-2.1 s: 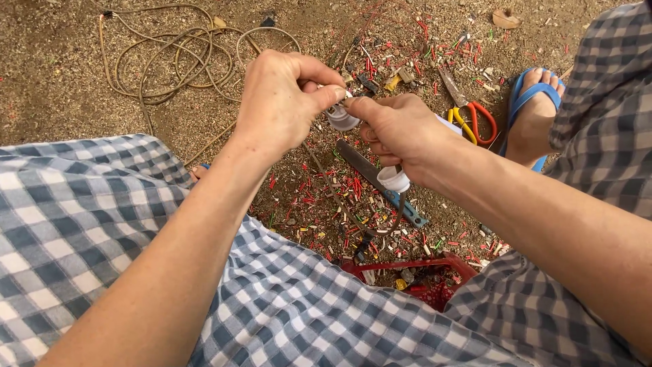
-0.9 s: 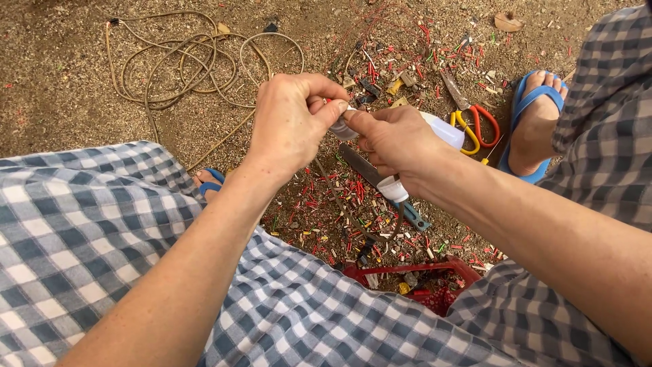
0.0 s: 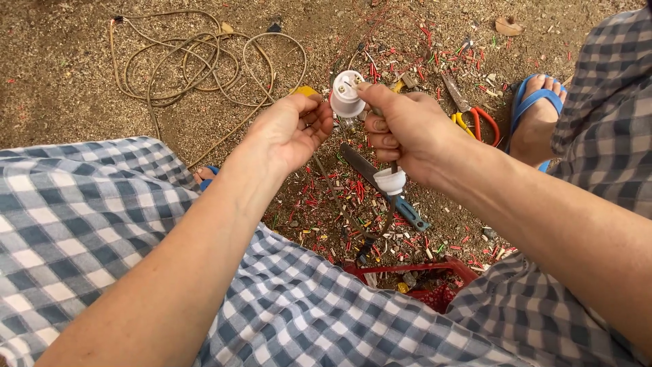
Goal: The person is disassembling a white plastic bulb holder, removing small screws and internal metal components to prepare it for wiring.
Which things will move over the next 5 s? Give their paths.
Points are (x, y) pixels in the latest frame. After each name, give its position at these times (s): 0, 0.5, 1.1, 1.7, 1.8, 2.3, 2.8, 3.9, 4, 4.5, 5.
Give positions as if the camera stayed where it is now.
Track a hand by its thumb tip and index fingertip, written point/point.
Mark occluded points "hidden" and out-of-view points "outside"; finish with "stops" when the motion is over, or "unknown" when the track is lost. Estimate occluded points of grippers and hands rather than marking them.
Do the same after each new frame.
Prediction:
white plastic bulb holder: (347, 94) (347, 90) (345, 107) (343, 112) (343, 113) (333, 118) (343, 125) (347, 138) (345, 132) (326, 122) (339, 104)
white plastic holder cap: (389, 181) (383, 183) (364, 206) (358, 221) (354, 230) (348, 235) (351, 236) (352, 241) (353, 240) (350, 237) (357, 220)
brown electrical cable: (393, 167) (387, 167) (366, 174) (357, 183) (355, 186) (346, 187) (348, 184) (350, 189) (351, 187) (348, 189) (360, 165)
left hand: (310, 100)/(316, 97) (307, 89)/(316, 87) (327, 100)/(334, 101) (325, 111)/(334, 109) (326, 111)/(335, 110) (318, 125)/(322, 120) (324, 118)/(340, 117) (334, 126)/(344, 130) (333, 120)/(343, 122) (319, 111)/(329, 112) (328, 78)/(339, 86)
right hand: (358, 86)/(368, 112) (356, 80)/(368, 106) (346, 106)/(367, 110) (338, 110)/(360, 119) (335, 109)/(358, 118) (331, 123)/(357, 118) (367, 109)/(367, 108) (350, 123)/(347, 124) (355, 104)/(355, 109) (329, 139)/(328, 146) (344, 105)/(349, 113)

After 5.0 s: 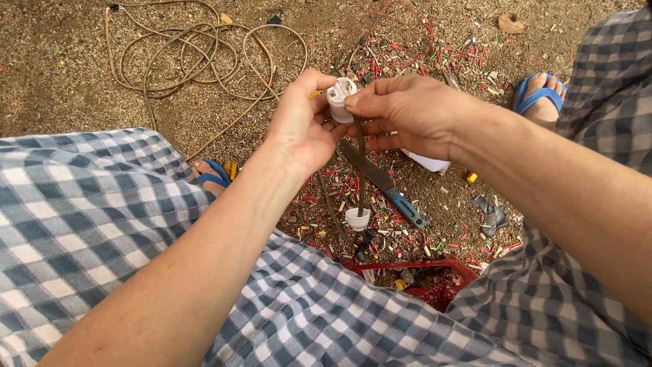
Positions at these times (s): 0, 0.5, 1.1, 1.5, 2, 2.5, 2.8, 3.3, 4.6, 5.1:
white plastic bulb holder: (341, 100) (346, 93) (346, 96) (348, 99) (348, 98) (350, 106) (351, 100) (349, 93) (351, 120) (357, 123)
white plastic holder cap: (358, 218) (359, 214) (363, 218) (365, 221) (365, 224) (367, 229) (368, 221) (368, 219) (371, 238) (374, 239)
brown electrical cable: (362, 163) (365, 160) (371, 158) (373, 160) (374, 162) (378, 166) (378, 160) (378, 158) (378, 178) (383, 181)
left hand: (331, 74)/(341, 82) (350, 83)/(352, 85) (352, 98)/(331, 86) (356, 101)/(333, 90) (361, 108)/(333, 90) (369, 117)/(338, 100) (362, 105)/(337, 94) (364, 100)/(333, 84) (366, 126)/(335, 118) (374, 128)/(345, 119)
right hand: (347, 101)/(351, 109) (357, 100)/(354, 105) (370, 81)/(372, 78) (370, 82)/(371, 82) (374, 94)/(372, 90) (377, 100)/(382, 99) (377, 84)/(376, 87) (379, 81)/(377, 84) (376, 113)/(377, 118) (382, 105)/(388, 130)

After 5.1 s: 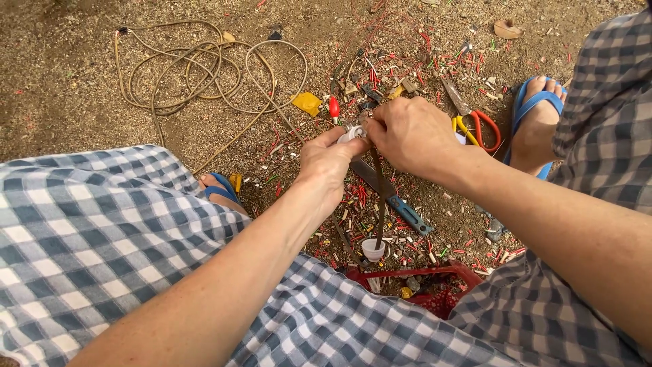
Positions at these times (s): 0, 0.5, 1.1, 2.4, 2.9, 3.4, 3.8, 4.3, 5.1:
left hand: (370, 140)/(342, 132) (371, 140)/(349, 129) (371, 143)/(354, 133) (373, 139)/(354, 132) (369, 136)/(351, 129) (370, 139)/(348, 132) (363, 141)/(351, 133) (361, 139)/(352, 132) (363, 143)/(357, 134)
right hand: (376, 118)/(383, 142) (374, 112)/(386, 149) (368, 121)/(386, 134) (376, 129)/(381, 131) (374, 123)/(380, 124) (377, 128)/(377, 132) (376, 133)/(372, 132) (371, 127)/(373, 130) (376, 126)/(379, 143)

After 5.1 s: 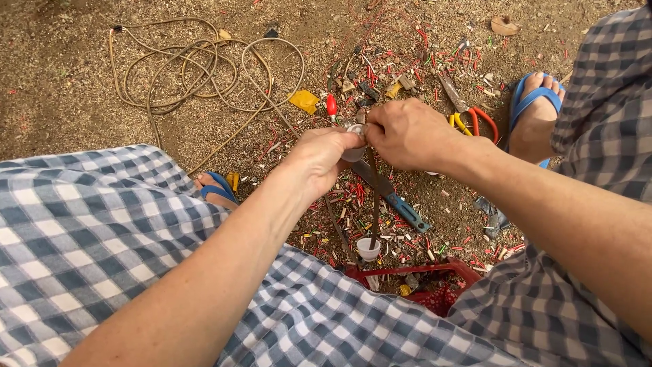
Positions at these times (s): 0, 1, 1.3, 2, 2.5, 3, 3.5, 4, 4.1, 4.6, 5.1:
white plastic bulb holder: (354, 143) (351, 135) (350, 130) (349, 138) (352, 128) (348, 130) (349, 132) (338, 106) (339, 102) (344, 103) (347, 107)
white plastic holder cap: (369, 249) (369, 240) (371, 237) (369, 242) (371, 241) (368, 238) (368, 240) (369, 222) (375, 220) (391, 210) (392, 209)
brown electrical cable: (376, 194) (377, 187) (377, 184) (376, 187) (378, 186) (375, 182) (375, 185) (371, 171) (376, 168) (390, 164) (394, 160)
left hand: (361, 140)/(354, 131) (356, 129)/(357, 126) (362, 127)/(347, 118) (359, 133)/(348, 126) (360, 131)/(340, 125) (356, 126)/(347, 119) (359, 128)/(348, 120) (348, 101)/(333, 91) (346, 97)/(332, 89) (329, 85)/(333, 89) (332, 85)/(337, 91)
right hand: (374, 123)/(376, 141) (373, 119)/(371, 118) (364, 117)/(367, 120) (367, 123)/(367, 121) (370, 121)/(376, 123) (369, 119)/(364, 115) (364, 120)/(369, 121) (353, 116)/(355, 128) (352, 112)/(356, 122) (354, 93)/(362, 105) (359, 103)/(363, 111)

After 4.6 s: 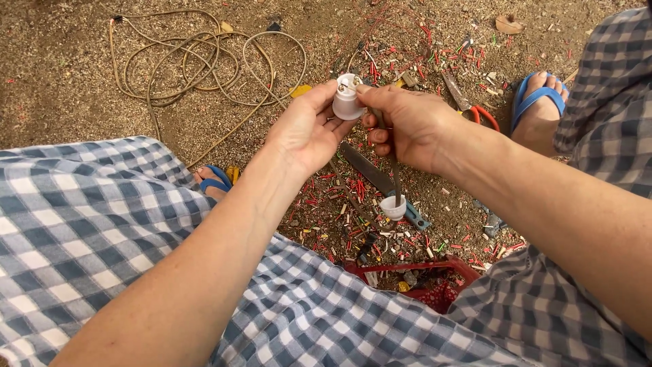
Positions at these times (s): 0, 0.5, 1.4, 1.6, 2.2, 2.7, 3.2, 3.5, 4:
white plastic holder cap: (393, 207) (395, 207) (407, 200) (409, 200) (396, 209) (393, 209) (389, 205) (384, 209) (379, 215)
brown electrical cable: (394, 161) (398, 157) (409, 156) (412, 157) (400, 163) (396, 159) (390, 151) (386, 152) (383, 160)
left hand: (333, 80)/(338, 83) (337, 80)/(341, 86) (333, 91)/(340, 95) (335, 90)/(341, 95) (341, 90)/(348, 95) (339, 89)/(348, 95) (333, 86)/(339, 91) (333, 83)/(339, 87) (339, 93)/(340, 90)
right hand: (359, 88)/(367, 100) (364, 98)/(367, 106) (360, 98)/(359, 96) (365, 101)/(364, 102) (371, 100)/(374, 101) (367, 100)/(369, 105) (361, 93)/(357, 86) (361, 91)/(368, 90) (360, 98)/(369, 88)

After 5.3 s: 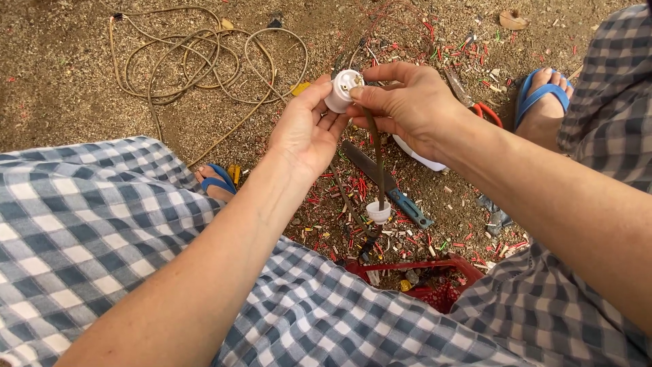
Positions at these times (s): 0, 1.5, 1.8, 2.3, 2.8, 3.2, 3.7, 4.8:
white plastic bulb holder: (343, 92) (350, 99) (351, 98) (351, 98) (352, 100) (350, 102) (343, 99) (368, 107)
white plastic holder cap: (378, 211) (376, 217) (376, 216) (378, 218) (375, 221) (376, 221) (372, 214) (377, 231)
brown electrical cable: (378, 153) (375, 158) (374, 157) (378, 158) (376, 160) (374, 162) (365, 152) (384, 167)
left hand: (326, 84)/(328, 75) (340, 83)/(333, 84) (343, 86)/(335, 85) (345, 87)/(337, 85) (345, 88)/(335, 87) (351, 92)/(337, 92) (331, 89)/(332, 89) (363, 94)/(353, 96)
right hand: (360, 93)/(362, 79) (357, 97)/(373, 92) (356, 97)/(371, 89) (359, 96)/(372, 89) (357, 97)/(373, 90) (353, 103)/(368, 94) (380, 82)/(375, 87) (388, 117)/(381, 120)

